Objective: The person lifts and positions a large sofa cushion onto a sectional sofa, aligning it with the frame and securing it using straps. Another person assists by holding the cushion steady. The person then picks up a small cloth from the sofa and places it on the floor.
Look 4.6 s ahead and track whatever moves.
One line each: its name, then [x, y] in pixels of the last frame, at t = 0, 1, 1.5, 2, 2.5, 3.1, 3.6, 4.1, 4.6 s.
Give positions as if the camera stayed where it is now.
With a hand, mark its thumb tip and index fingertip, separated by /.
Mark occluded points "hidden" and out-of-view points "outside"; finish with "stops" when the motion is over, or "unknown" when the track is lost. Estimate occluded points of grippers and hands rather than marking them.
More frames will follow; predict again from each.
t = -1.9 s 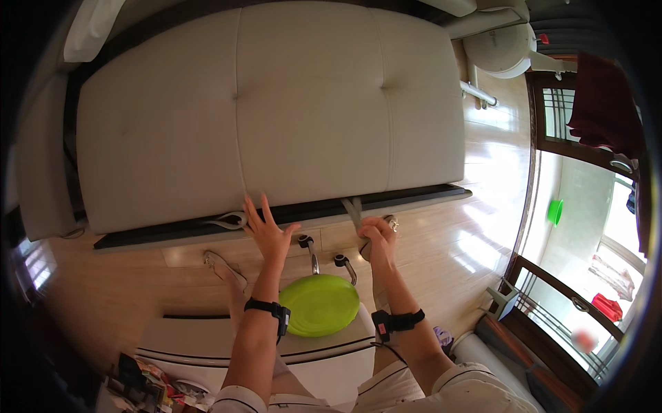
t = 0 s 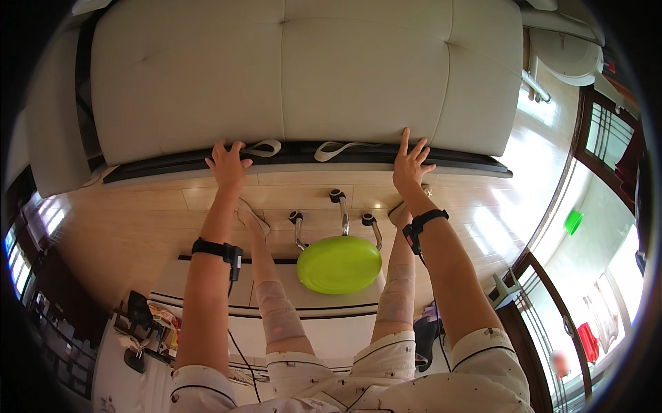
grey pull-out sofa cushion section with straps: [300, 64] [301, 91] [298, 101] [290, 70] [317, 70] [324, 70] [303, 80] [306, 88] [323, 88]
left hand: [248, 161]/[240, 148] [348, 151]/[309, 146] [307, 153]/[298, 151] [294, 162]/[280, 156] [275, 213]/[260, 216] [280, 246]/[249, 233] [242, 243]/[232, 248] [295, 164]/[285, 176] [291, 165]/[284, 171]
right hand: [407, 164]/[408, 131] [412, 165]/[411, 131] [411, 163]/[412, 129] [406, 152]/[413, 125] [398, 171]/[424, 175] [371, 168]/[365, 181] [399, 181]/[393, 193] [407, 185]/[402, 200] [436, 262]/[434, 286]

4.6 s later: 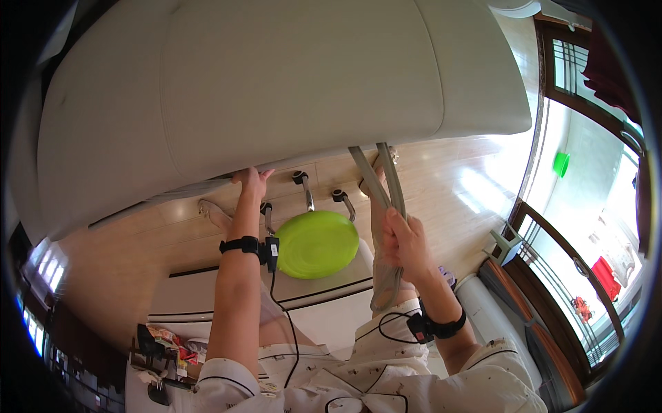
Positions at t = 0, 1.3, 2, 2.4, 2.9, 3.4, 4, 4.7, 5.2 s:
grey pull-out sofa cushion section with straps: [259, 77] [265, 46] [265, 46] [265, 46] [272, 30] [267, 28] [278, 49] outside [231, 31]
left hand: [240, 156]/[238, 164] [256, 169]/[245, 178] [308, 130]/[283, 129] [300, 143]/[292, 158] [294, 127]/[297, 131] [267, 130]/[265, 133] [261, 160]/[257, 161] [295, 51]/[296, 59] [307, 102]/[299, 124]

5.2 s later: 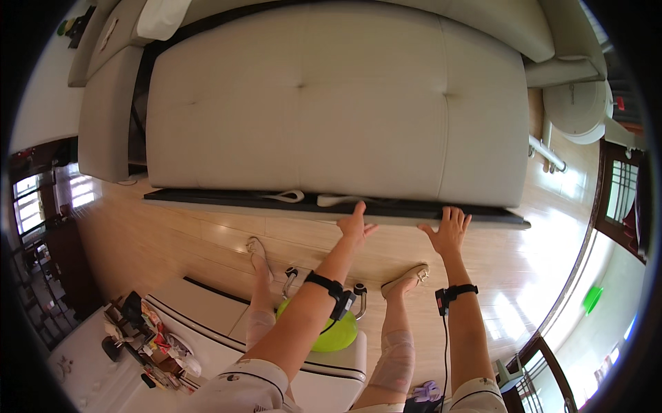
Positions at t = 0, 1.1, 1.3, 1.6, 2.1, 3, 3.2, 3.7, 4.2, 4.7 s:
grey pull-out sofa cushion section with straps: [321, 103] [228, 119] [224, 105] [222, 94] [205, 94] [194, 99] [196, 96] [183, 100] [211, 100] [257, 97]
left hand: [361, 201]/[349, 215] [183, 211]/[184, 213] [177, 201]/[182, 193] [186, 200]/[189, 194] [163, 188]/[160, 192] [169, 193]/[173, 194] [168, 189]/[173, 189] [165, 189]/[169, 191] [169, 192]/[172, 194] [204, 175]/[188, 195]
right hand: [421, 223]/[446, 207] [240, 215]/[230, 186] [238, 200]/[230, 170] [234, 193]/[229, 165] [204, 202]/[203, 188] [200, 203]/[199, 194] [201, 201]/[200, 191] [193, 200]/[193, 191] [205, 203]/[201, 188] [316, 195]/[315, 180]

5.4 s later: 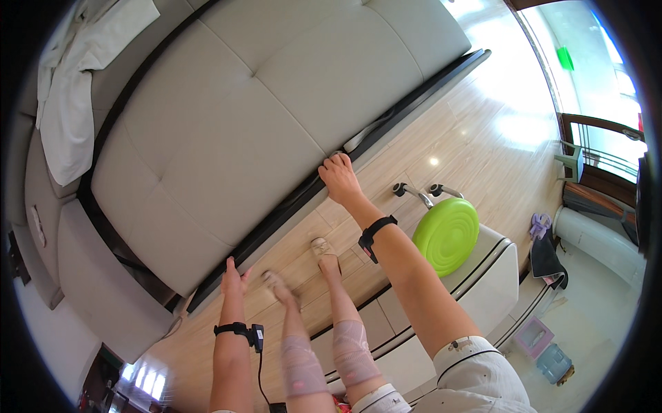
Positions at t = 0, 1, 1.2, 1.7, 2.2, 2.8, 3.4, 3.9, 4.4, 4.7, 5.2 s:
grey pull-out sofa cushion section with straps: [248, 114] [335, 30] [346, 24] [344, 22] [356, 13] [354, 24] [352, 26] [339, 34] [347, 28] [338, 35] [341, 31]
left hand: [226, 257]/[234, 263] [381, 66]/[361, 46] [399, 73]/[380, 46] [395, 89]/[380, 60] [408, 64]/[380, 55] [421, 41]/[392, 31] [420, 42]/[390, 34] [403, 7]/[382, 2] outside outside outside
right hand: [330, 180]/[326, 175] [453, 92]/[451, 71] [456, 72]/[453, 53] [432, 48]/[429, 28] [433, 14]/[433, 20] [404, 20]/[397, 37] [406, 23]/[400, 39] [409, 23]/[405, 38] [399, 12]/[393, 27] [390, 14]/[383, 26] [394, 14]/[389, 28]

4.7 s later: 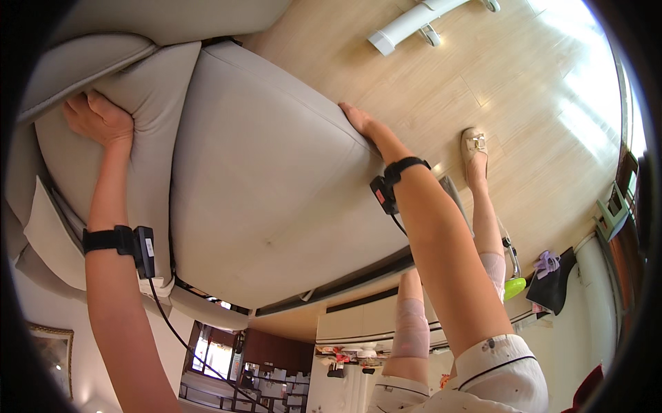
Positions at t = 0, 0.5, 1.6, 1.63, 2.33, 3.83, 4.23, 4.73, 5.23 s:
grey pull-out sofa cushion section with straps: [274, 196] [272, 199] [278, 202] [280, 201] [274, 199] [284, 175] [273, 174] stops
left hand: [93, 90]/[78, 75] [89, 96]/[74, 80] [83, 100]/[67, 87] [81, 98]/[65, 85] [79, 98]/[67, 86] [323, 283]/[311, 278] [332, 304]/[328, 297] [322, 322]/[321, 315] [286, 312]/[286, 307]
right hand: [338, 102]/[338, 111] [340, 113]/[342, 123] [354, 130]/[356, 141] [357, 132]/[358, 142] [351, 123]/[352, 133] [334, 194]/[321, 153] [330, 279]/[309, 263] [323, 257]/[309, 233] [289, 277]/[288, 263]

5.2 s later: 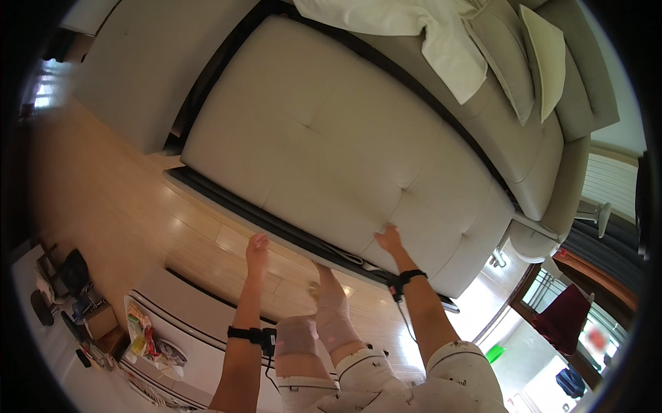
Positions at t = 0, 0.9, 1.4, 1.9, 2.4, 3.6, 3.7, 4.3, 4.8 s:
grey pull-out sofa cushion section with straps: [346, 160] [362, 162] [365, 163] [359, 163] [347, 177] [337, 173] [339, 174] [346, 180] [380, 195]
left hand: [265, 241]/[263, 235] [211, 192]/[210, 195] [217, 196]/[215, 203] [221, 198]/[218, 201] [258, 221]/[251, 225] [353, 270]/[351, 257] [357, 268]/[348, 254] [302, 264]/[296, 276] [245, 402]/[235, 412]
right hand: [372, 234]/[384, 227] [228, 220]/[233, 205] [227, 213]/[229, 201] [248, 218]/[257, 211] [319, 252]/[320, 260] [377, 269]/[378, 269] [390, 273]/[387, 275] [404, 297]/[406, 308] [419, 402]/[418, 412]

